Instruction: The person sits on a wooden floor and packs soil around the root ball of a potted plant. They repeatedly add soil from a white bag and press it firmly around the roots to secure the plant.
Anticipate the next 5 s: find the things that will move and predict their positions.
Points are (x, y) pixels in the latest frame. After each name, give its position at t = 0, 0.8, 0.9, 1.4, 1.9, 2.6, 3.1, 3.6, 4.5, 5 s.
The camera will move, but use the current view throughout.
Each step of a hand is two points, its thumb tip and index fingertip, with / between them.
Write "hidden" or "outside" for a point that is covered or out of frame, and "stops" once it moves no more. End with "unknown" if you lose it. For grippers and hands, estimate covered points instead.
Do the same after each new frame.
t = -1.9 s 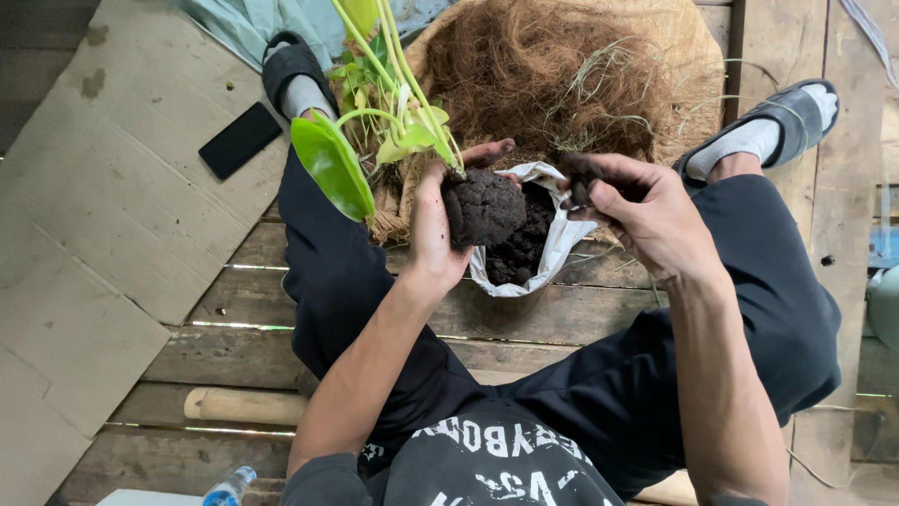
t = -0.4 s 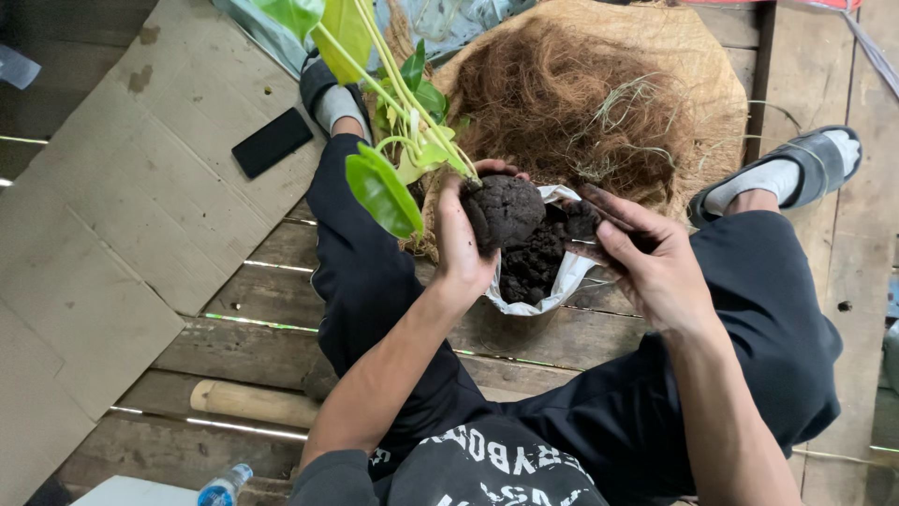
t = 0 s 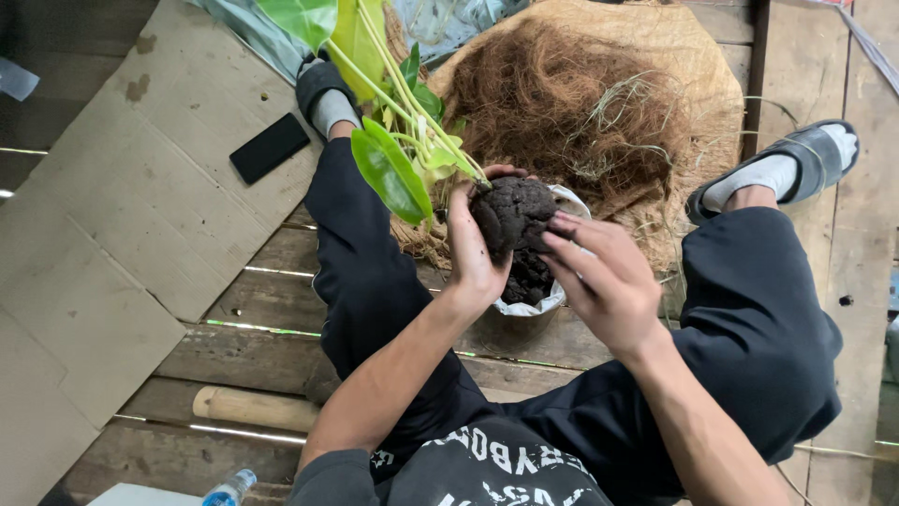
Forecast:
green leafy plant with soil root ball: (510, 209) (516, 214) (522, 214) (512, 211) (515, 210) (528, 223) stops
left hand: (467, 175)/(504, 172) (474, 183)/(505, 180) (480, 189)/(510, 183) (468, 187)/(498, 181) (468, 175)/(501, 175) (487, 189)/(521, 189) (490, 187)/(523, 190) (487, 188)/(522, 193) (474, 182)/(512, 186) (479, 183)/(523, 193)
right hand: (553, 255)/(557, 229) (550, 254)/(550, 233) (551, 252)/(552, 231) (549, 247)/(543, 236) (551, 254)/(562, 221) (560, 247)/(569, 175) (557, 248)/(561, 184) (539, 256)/(571, 177) (529, 267)/(563, 180) (524, 274)/(573, 177)

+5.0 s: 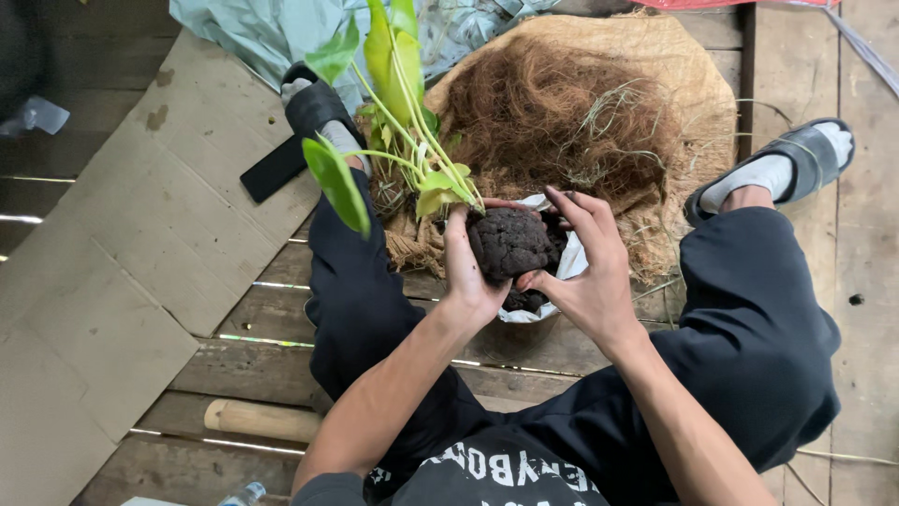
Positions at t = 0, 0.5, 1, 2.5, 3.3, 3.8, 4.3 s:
green leafy plant with soil root ball: (507, 238) (506, 242) (501, 237) (507, 234) (515, 240) (530, 247) (530, 249)
left hand: (464, 198)/(507, 206) (467, 196)/(505, 209) (467, 191)/(503, 203) (466, 198)/(500, 200) (477, 197)/(509, 204) (492, 204)/(523, 201) (492, 200)/(527, 200)
right hand: (510, 285)/(553, 190) (533, 268)/(535, 187) (535, 259)/(530, 189) (529, 249)/(548, 187) (532, 266)/(547, 198) (534, 269)/(546, 195) (571, 236)/(560, 217)

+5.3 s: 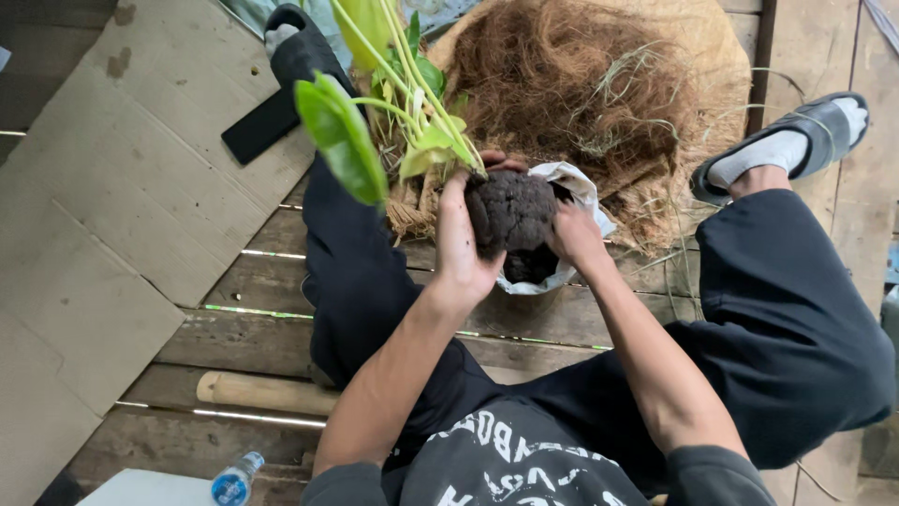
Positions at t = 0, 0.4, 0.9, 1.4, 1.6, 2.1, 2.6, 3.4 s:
green leafy plant with soil root ball: (507, 208) (513, 211) (517, 208) (520, 202) (525, 198) (528, 196) (528, 198) (529, 205)
left hand: (465, 163)/(494, 160) (469, 164)/(501, 161) (475, 163)/(507, 162) (476, 157)/(508, 157) (482, 154)/(512, 152) (486, 152)/(516, 151) (484, 151)/(516, 150) (494, 156)/(523, 155)
right hand: (540, 223)/(550, 212) (542, 227)/(547, 202) (534, 204)/(545, 180) (537, 201)/(543, 179) (552, 193)/(554, 173) (564, 186)/(556, 186) (554, 201)/(556, 178) (594, 198)/(596, 178)

